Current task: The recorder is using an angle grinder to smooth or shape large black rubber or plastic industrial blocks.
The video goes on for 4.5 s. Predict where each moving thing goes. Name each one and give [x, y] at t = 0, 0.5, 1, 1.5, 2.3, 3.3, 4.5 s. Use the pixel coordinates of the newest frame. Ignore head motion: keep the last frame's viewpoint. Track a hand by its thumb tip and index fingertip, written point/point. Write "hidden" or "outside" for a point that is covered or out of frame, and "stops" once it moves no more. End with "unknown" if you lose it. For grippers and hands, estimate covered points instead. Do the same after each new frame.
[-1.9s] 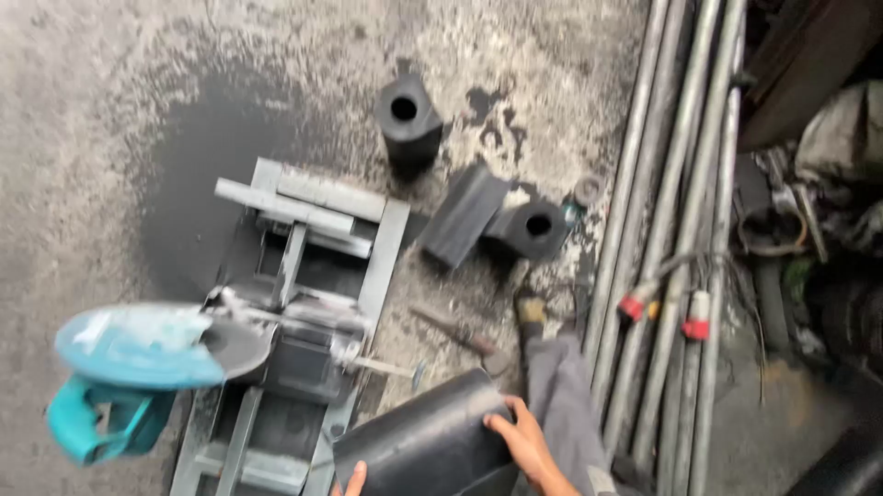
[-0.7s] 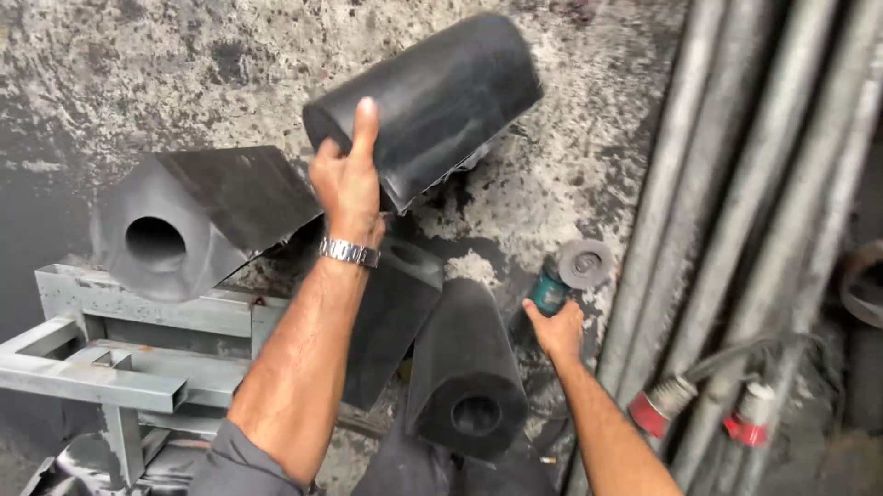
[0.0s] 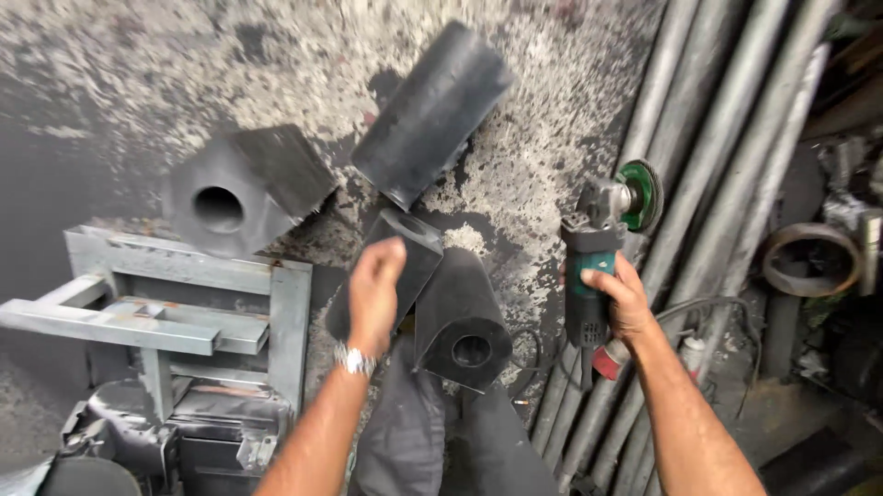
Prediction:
black D-shaped rubber block: [432, 113] [432, 113] [432, 113] [432, 113] [432, 113] [476, 179] [475, 175]
teal angle grinder with green disc: [596, 259] [570, 261] [591, 214] [598, 181] [560, 163] [567, 187] [541, 224]
left hand: [399, 251]/[401, 246] [526, 348]/[509, 327] [625, 268]/[582, 258] [601, 239]/[578, 238] [563, 236]/[536, 232] [438, 199]/[439, 201] [451, 204]/[455, 209]
right hand: [584, 275]/[579, 254] [564, 264]/[556, 259] [591, 194]/[575, 207] [584, 172]/[581, 178] [549, 172]/[545, 178] [557, 217]/[562, 194] [538, 253]/[536, 229]

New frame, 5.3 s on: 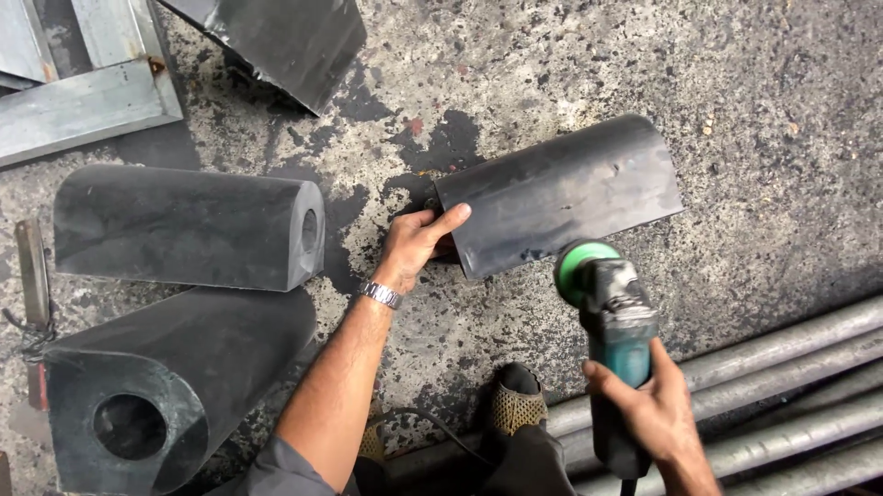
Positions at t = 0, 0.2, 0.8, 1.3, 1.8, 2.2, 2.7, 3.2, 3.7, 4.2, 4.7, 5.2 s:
black D-shaped rubber block: [557, 194] [556, 194] [550, 200] [542, 198] [539, 200] [536, 202] [532, 206] [529, 206] [533, 200] [575, 186] [586, 190] [646, 136]
teal angle grinder with green disc: [618, 351] [600, 349] [643, 337] [649, 328] [650, 331] [647, 329] [664, 330] [672, 324] [718, 342] [714, 367] [776, 371] [780, 382]
left hand: [461, 216]/[454, 233] [458, 216]/[451, 233] [457, 216]/[452, 231] [451, 213]/[448, 226] [453, 210]/[450, 220] [453, 211]/[448, 221] [452, 211]/[449, 219] [449, 213]/[446, 219] [471, 203]/[463, 198] [485, 238]/[515, 251] [622, 298]/[644, 318] [638, 61]/[621, 39]
right hand: [582, 369]/[606, 350] [577, 370]/[601, 349] [612, 352]/[633, 334] [618, 349]/[641, 328] [620, 348]/[641, 330] [633, 345]/[650, 321] [642, 348]/[657, 326] [650, 342]/[668, 320] [698, 362]/[707, 339] [694, 388]/[696, 369] [748, 395]/[751, 357] [754, 403]/[757, 368]

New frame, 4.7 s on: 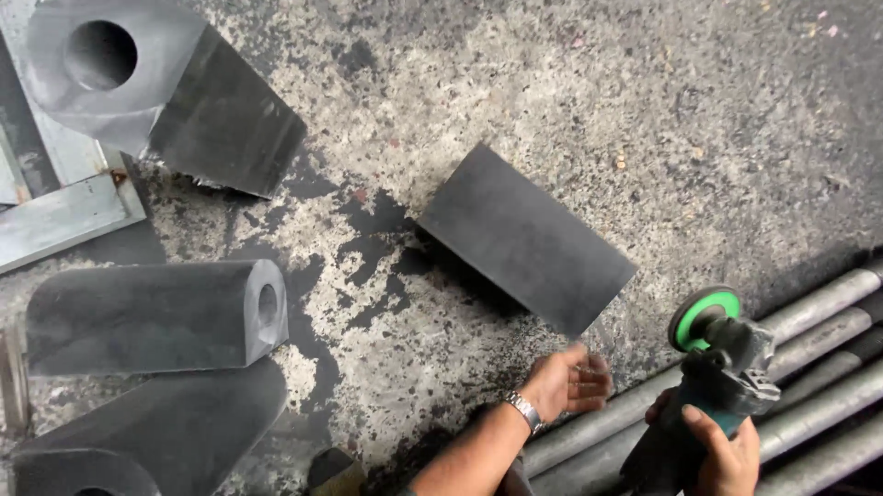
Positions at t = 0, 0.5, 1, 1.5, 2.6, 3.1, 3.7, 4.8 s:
black D-shaped rubber block: [526, 240] [569, 187] [516, 326] [521, 309] [488, 222] stops
teal angle grinder with green disc: [706, 400] [713, 410] [677, 415] [589, 424] [492, 398] [470, 389] [543, 364] [646, 314]
left hand: [563, 344]/[586, 361] [528, 137]/[511, 120] [452, 258]/[454, 275] [441, 259]/[443, 264] [398, 236]/[413, 235] stops
right hand: [685, 428]/[685, 388] [692, 436]/[693, 398] [652, 438]/[658, 403] [572, 467]/[589, 431] [471, 428]/[502, 393] [456, 424]/[487, 386] [520, 379]/[544, 361] [625, 315]/[633, 308]

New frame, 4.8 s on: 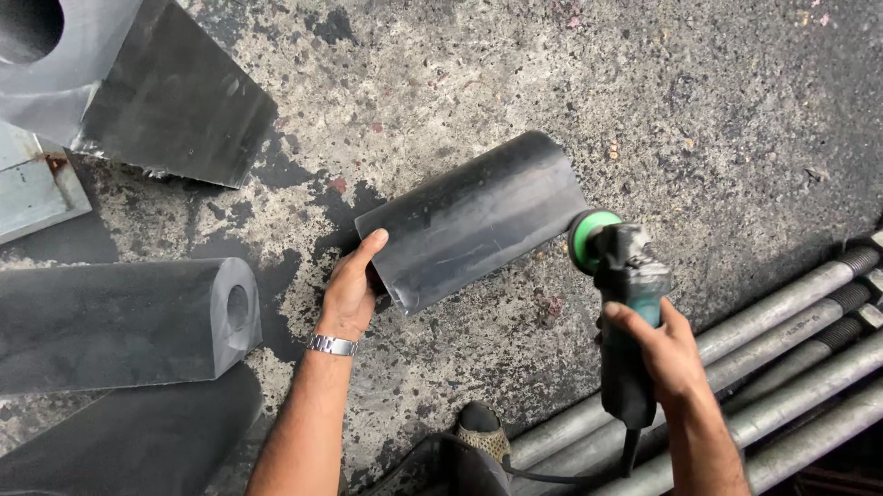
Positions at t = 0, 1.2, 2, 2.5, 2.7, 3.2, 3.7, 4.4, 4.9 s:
black D-shaped rubber block: [472, 220] [505, 200] [505, 200] [505, 206] stops
teal angle grinder with green disc: [628, 314] [693, 401] [626, 389] [608, 386] [627, 382] [651, 368] [633, 372] [645, 364] [647, 364]
left hand: [379, 235]/[390, 233] [575, 274]/[529, 215] [516, 165]/[470, 120] [509, 161]/[470, 112] [506, 161]/[471, 119] stops
right hand: [608, 316]/[614, 307] [683, 426]/[669, 398] [598, 439]/[611, 394] [586, 424]/[602, 383] [607, 419]/[622, 380] [625, 405]/[631, 373] [624, 407]/[629, 377] [613, 401]/[624, 366] [628, 395]/[641, 368]

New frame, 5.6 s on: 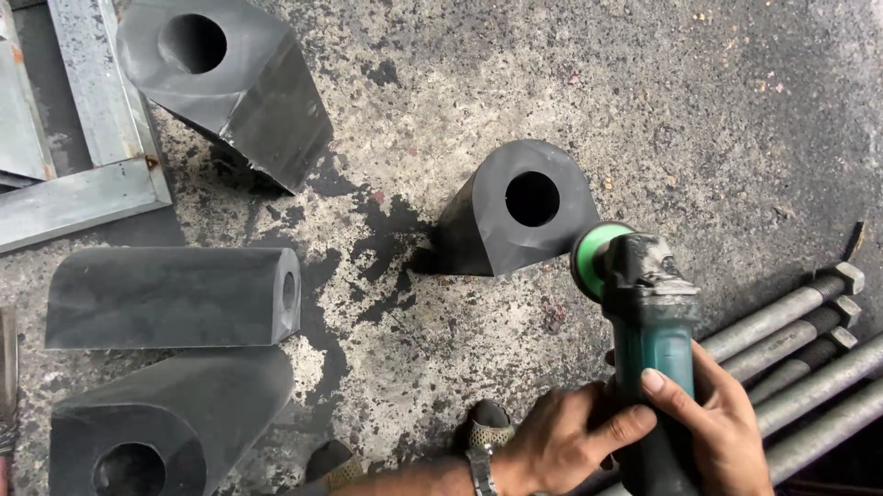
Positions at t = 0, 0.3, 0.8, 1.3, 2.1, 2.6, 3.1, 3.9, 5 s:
teal angle grinder with green disc: [648, 338] [652, 334] [637, 325] [630, 326] [609, 330] [615, 327] [635, 351] [607, 349] [587, 337]
left hand: [649, 424]/[632, 419] [652, 412]/[652, 409] [629, 406]/[637, 372] [625, 414]/[635, 380] [622, 424]/[637, 383] [621, 423]/[637, 383] [639, 449]/[657, 411] [622, 449]/[633, 408] [615, 445]/[621, 410]
right hand: [656, 382]/[647, 341] [653, 363]/[645, 329] [626, 360]/[628, 323] [624, 360]/[629, 318] [621, 373]/[628, 325] [630, 374]/[635, 330] [649, 398]/[655, 357] [617, 389]/[623, 335] [602, 382]/[609, 330]

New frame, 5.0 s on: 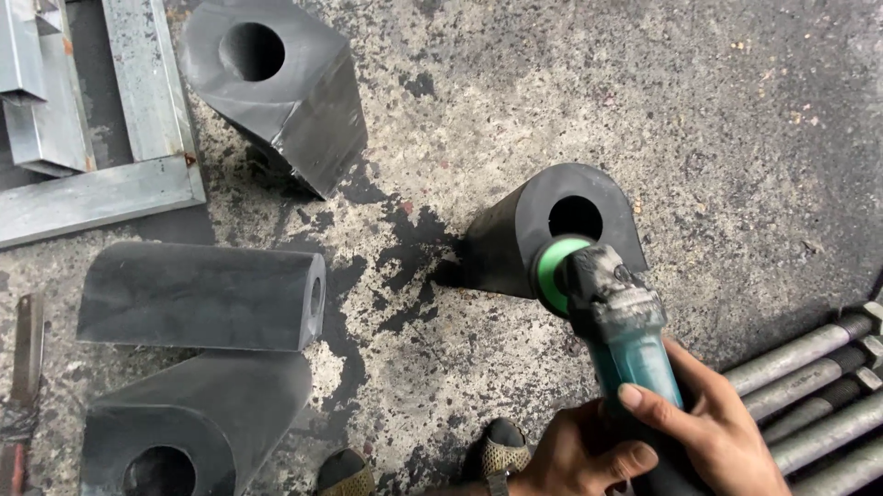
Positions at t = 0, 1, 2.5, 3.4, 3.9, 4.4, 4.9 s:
black D-shaped rubber block: [557, 230] [557, 230] [557, 230] [557, 230] [543, 221] [538, 255] [552, 295]
teal angle grinder with green disc: [618, 344] [649, 365] [605, 351] [752, 382] [716, 380] [646, 433] [613, 449]
left hand: [646, 452]/[650, 420] [655, 475]/[661, 439] [622, 451]/[633, 410] [699, 430]/[672, 425] [539, 203]/[512, 159] [552, 231]/[577, 191] [572, 267]/[607, 235]
right hand: [632, 390]/[638, 340] [644, 418]/[649, 364] [612, 396]/[614, 343] [745, 421]/[732, 382] [697, 406]/[711, 386] [640, 488]/[664, 422] outside/[656, 436]

